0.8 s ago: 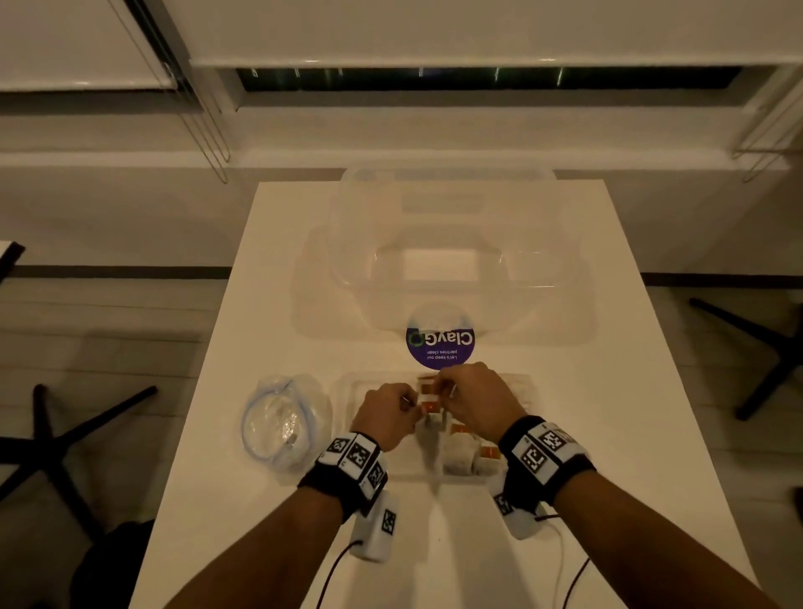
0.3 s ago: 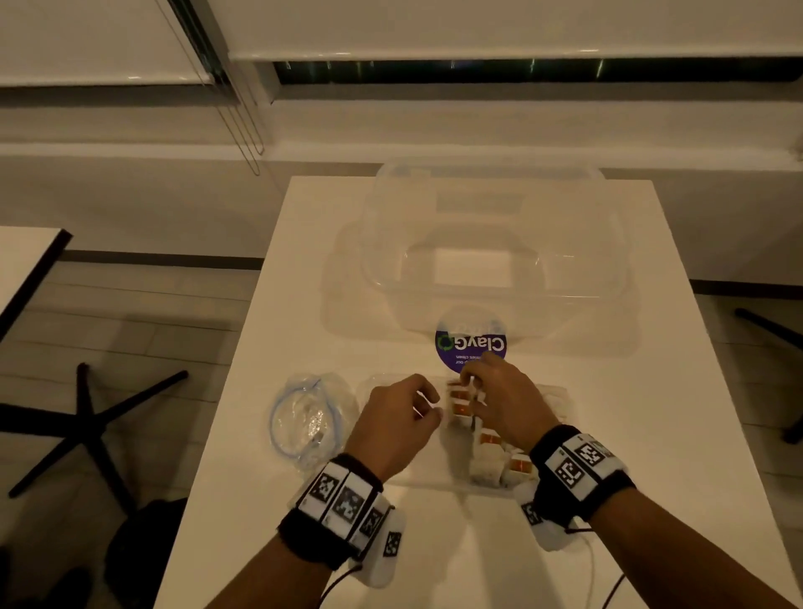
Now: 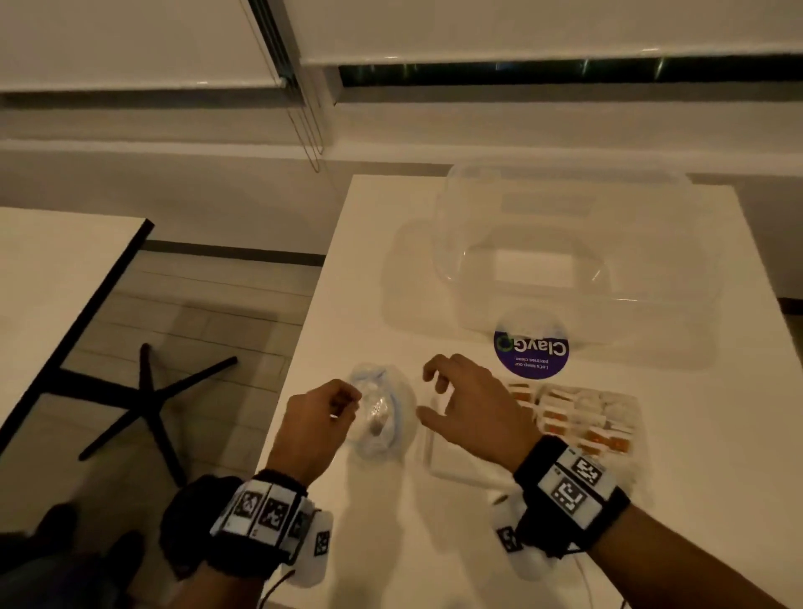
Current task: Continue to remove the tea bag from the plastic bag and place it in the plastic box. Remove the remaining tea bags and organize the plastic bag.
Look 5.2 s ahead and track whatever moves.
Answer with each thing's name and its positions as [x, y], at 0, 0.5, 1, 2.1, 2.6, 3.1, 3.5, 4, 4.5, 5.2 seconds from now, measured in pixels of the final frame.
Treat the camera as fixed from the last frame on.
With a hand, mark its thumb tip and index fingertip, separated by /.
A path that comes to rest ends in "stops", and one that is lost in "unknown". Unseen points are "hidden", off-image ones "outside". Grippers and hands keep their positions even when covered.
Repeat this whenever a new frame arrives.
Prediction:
small white tea bag: hidden hidden hidden [344, 390] [358, 333] [367, 366] [374, 382] [373, 360] [376, 362] [410, 357]
left hand: [353, 404]/[360, 402] [386, 425]/[386, 419] [382, 418]/[384, 419] [333, 374]/[331, 364] [334, 325]/[329, 313] [347, 344]/[365, 330] [353, 335]/[355, 341] [362, 312]/[366, 309] [359, 324]/[372, 315] [392, 341]/[399, 310]
right hand: [416, 413]/[422, 382] [394, 403]/[396, 384] [379, 394]/[377, 388] [398, 380]/[403, 376] [372, 334]/[382, 317] [381, 352]/[385, 344] [380, 361]/[385, 332] [373, 364]/[387, 351] [394, 343]/[394, 332] [435, 334]/[430, 317]

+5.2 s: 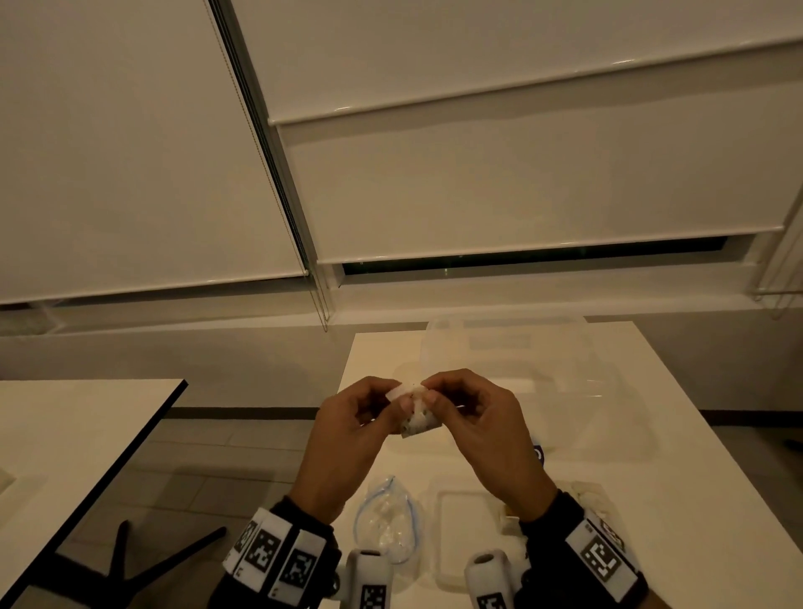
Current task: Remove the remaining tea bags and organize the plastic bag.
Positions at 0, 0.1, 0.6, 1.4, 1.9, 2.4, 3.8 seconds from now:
small white tea bag: [417, 411] [415, 402] [421, 412] [423, 411] [504, 425] [504, 519] hidden
left hand: [407, 400]/[408, 388] [407, 397]/[405, 381] [403, 390]/[414, 394] [416, 404]/[414, 397] [492, 416]/[490, 416] [490, 522]/[493, 521] [402, 520]/[399, 516]
right hand: [428, 396]/[425, 388] [427, 398]/[427, 381] [428, 398]/[425, 388] [424, 398]/[435, 397] [512, 410]/[514, 405] [515, 501]/[506, 497] [397, 510]/[396, 490]

